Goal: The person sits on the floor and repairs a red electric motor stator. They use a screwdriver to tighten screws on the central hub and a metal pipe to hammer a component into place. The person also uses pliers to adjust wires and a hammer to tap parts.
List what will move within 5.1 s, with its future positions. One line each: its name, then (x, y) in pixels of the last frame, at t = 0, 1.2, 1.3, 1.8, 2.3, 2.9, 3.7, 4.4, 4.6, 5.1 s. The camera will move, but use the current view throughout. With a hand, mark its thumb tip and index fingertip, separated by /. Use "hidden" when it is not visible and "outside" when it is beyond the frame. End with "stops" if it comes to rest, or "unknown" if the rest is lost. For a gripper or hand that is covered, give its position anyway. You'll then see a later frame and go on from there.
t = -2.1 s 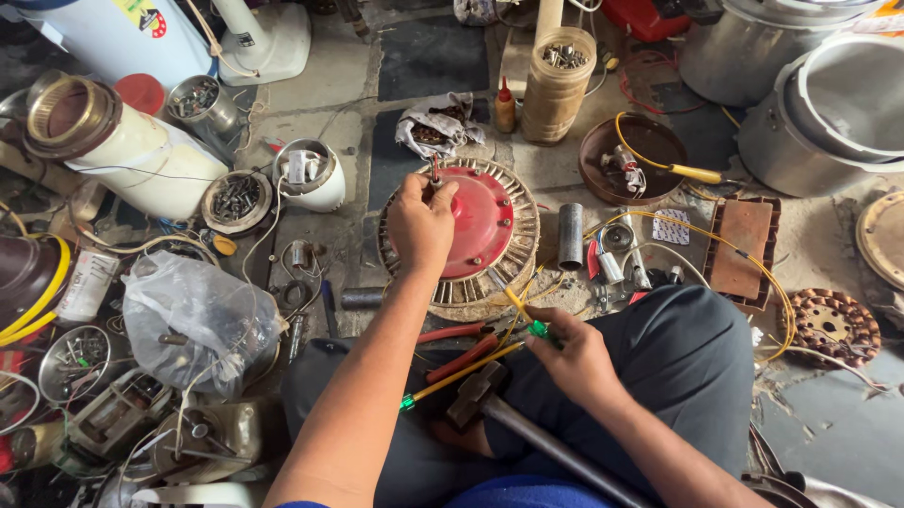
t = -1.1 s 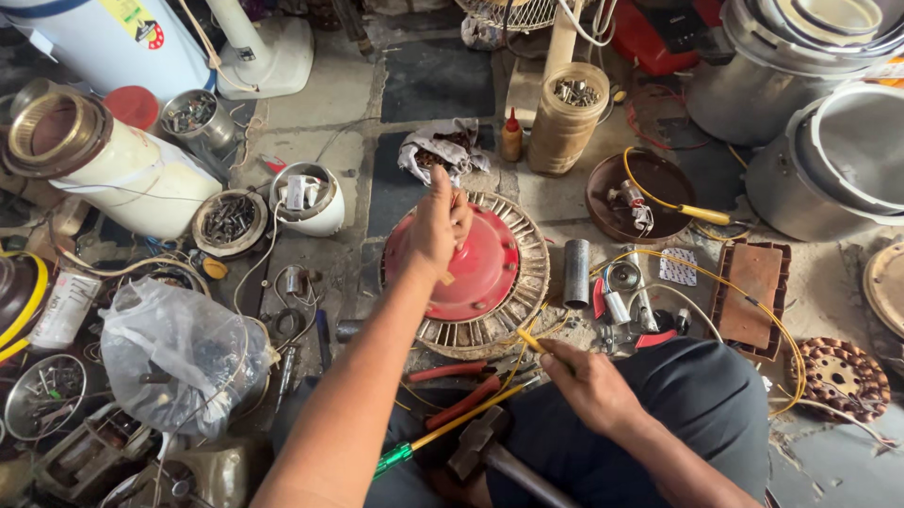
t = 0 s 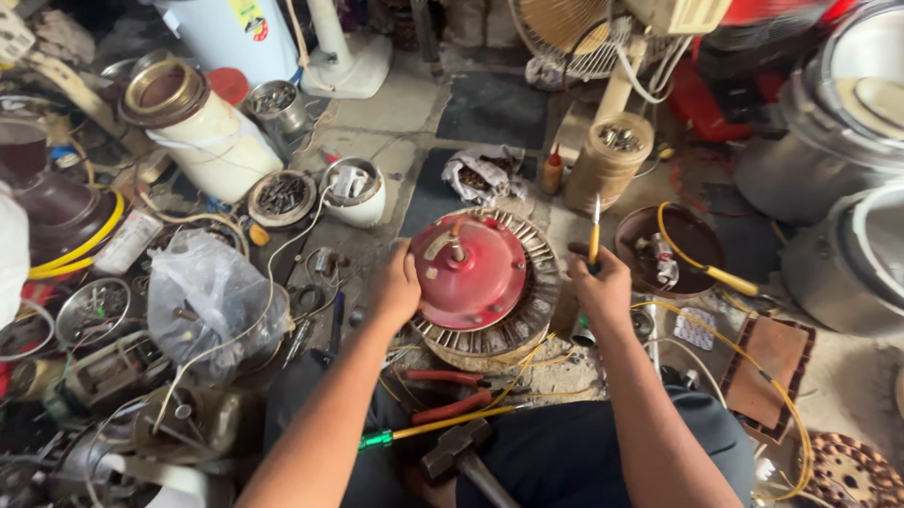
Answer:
red fan motor housing: (466, 270) (449, 273) (447, 275) (436, 276) (435, 276) (429, 271) (439, 272) stops
short screwdriver with green handle and yellow shaft: (593, 251) (549, 313) (557, 310) (516, 285) (513, 285) (606, 307) (473, 291) (445, 303) (438, 312) (452, 300)
left hand: (410, 255)/(409, 243) (384, 291)/(386, 284) (392, 302)/(389, 291) (396, 294)/(383, 294) (378, 280)/(374, 286) (498, 316)/(475, 283) (462, 338)/(467, 304) (472, 335)/(461, 317) (460, 327)/(460, 319) (475, 324)/(470, 313)
right hand: (571, 252)/(571, 247) (529, 320)/(534, 309) (543, 328)/(551, 296) (488, 292)/(517, 277) (496, 292)/(513, 275) (612, 343)/(625, 299) (477, 275)/(491, 228) (439, 309)/(440, 279) (436, 316)/(431, 284) (468, 289)/(453, 256)

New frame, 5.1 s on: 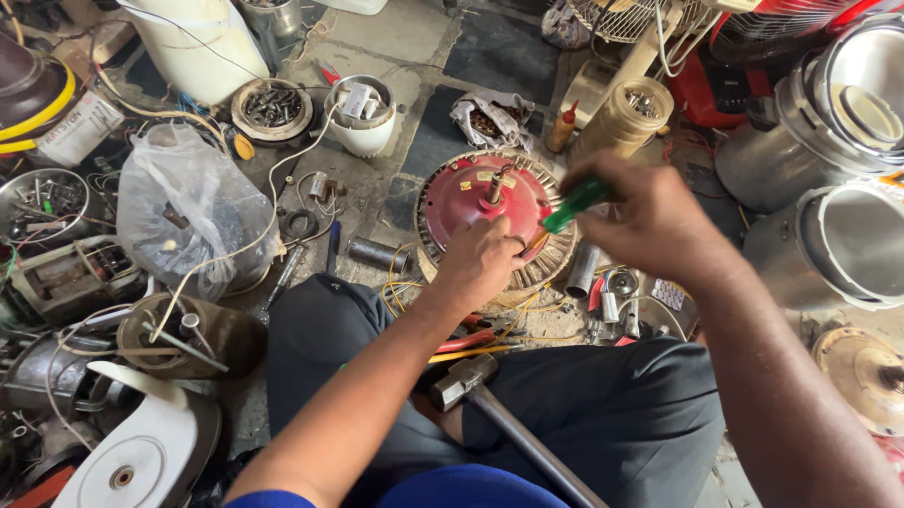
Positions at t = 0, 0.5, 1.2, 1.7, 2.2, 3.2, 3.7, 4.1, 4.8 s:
short screwdriver with green handle and yellow shaft: (554, 223) (650, 262) (650, 264) (665, 268) (638, 229) (544, 92) (541, 99) (543, 96) (549, 100)
left hand: (523, 263)/(517, 252) (478, 223)/(486, 233) (527, 286)/(511, 284) (499, 293)/(495, 296) (341, 263)/(341, 258) (512, 160)/(520, 144) (509, 161)/(522, 142) (511, 167)/(522, 140) (511, 175)/(523, 144)
right hand: (573, 215)/(565, 179) (691, 273)/(711, 259) (688, 278)/(699, 269) (683, 278)/(697, 264) (709, 234)/(704, 236) (551, 77)/(560, 30) (547, 88)/(551, 63) (549, 97)/(561, 78) (545, 97)/(550, 82)

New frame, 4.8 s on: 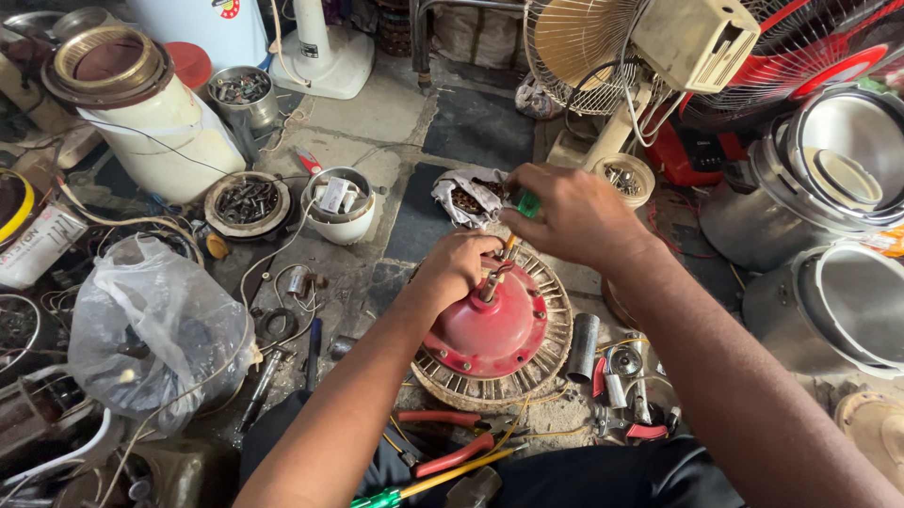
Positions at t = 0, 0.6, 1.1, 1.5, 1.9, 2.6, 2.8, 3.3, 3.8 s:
short screwdriver with green handle and yellow shaft: (521, 219) (516, 232) (595, 357) (585, 354) (547, 382) (555, 394) (561, 372) (604, 359) (588, 396)
left hand: (489, 278)/(499, 245) (488, 274)/(494, 265) (500, 270)/(499, 259) (493, 271)/(490, 260) (329, 346)/(321, 334) (528, 298)/(492, 258) (512, 287)/(487, 258) (495, 280)/(486, 257) (493, 287)/(487, 262)
right hand: (517, 217)/(521, 200) (520, 217)/(515, 193) (629, 365)/(617, 364) (608, 361)/(602, 356) (546, 409)/(542, 387) (558, 411)/(561, 380) (547, 414)/(563, 373) (591, 374)/(598, 368) (597, 415)/(593, 393)

